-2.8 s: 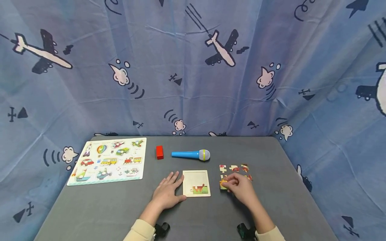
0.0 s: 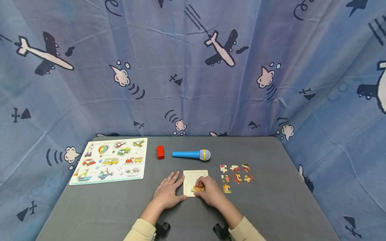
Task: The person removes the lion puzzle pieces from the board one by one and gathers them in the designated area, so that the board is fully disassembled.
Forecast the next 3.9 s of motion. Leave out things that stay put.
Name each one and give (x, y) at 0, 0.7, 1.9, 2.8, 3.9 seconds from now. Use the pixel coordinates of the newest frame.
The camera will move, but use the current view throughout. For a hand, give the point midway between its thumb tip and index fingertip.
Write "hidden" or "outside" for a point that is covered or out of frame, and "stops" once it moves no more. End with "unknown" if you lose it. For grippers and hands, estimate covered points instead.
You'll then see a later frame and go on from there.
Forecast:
orange-green lion puzzle piece: (197, 189) (204, 188) (239, 189) hidden (240, 189)
right hand: (202, 190) (212, 186) (246, 186) (226, 180) (208, 188)

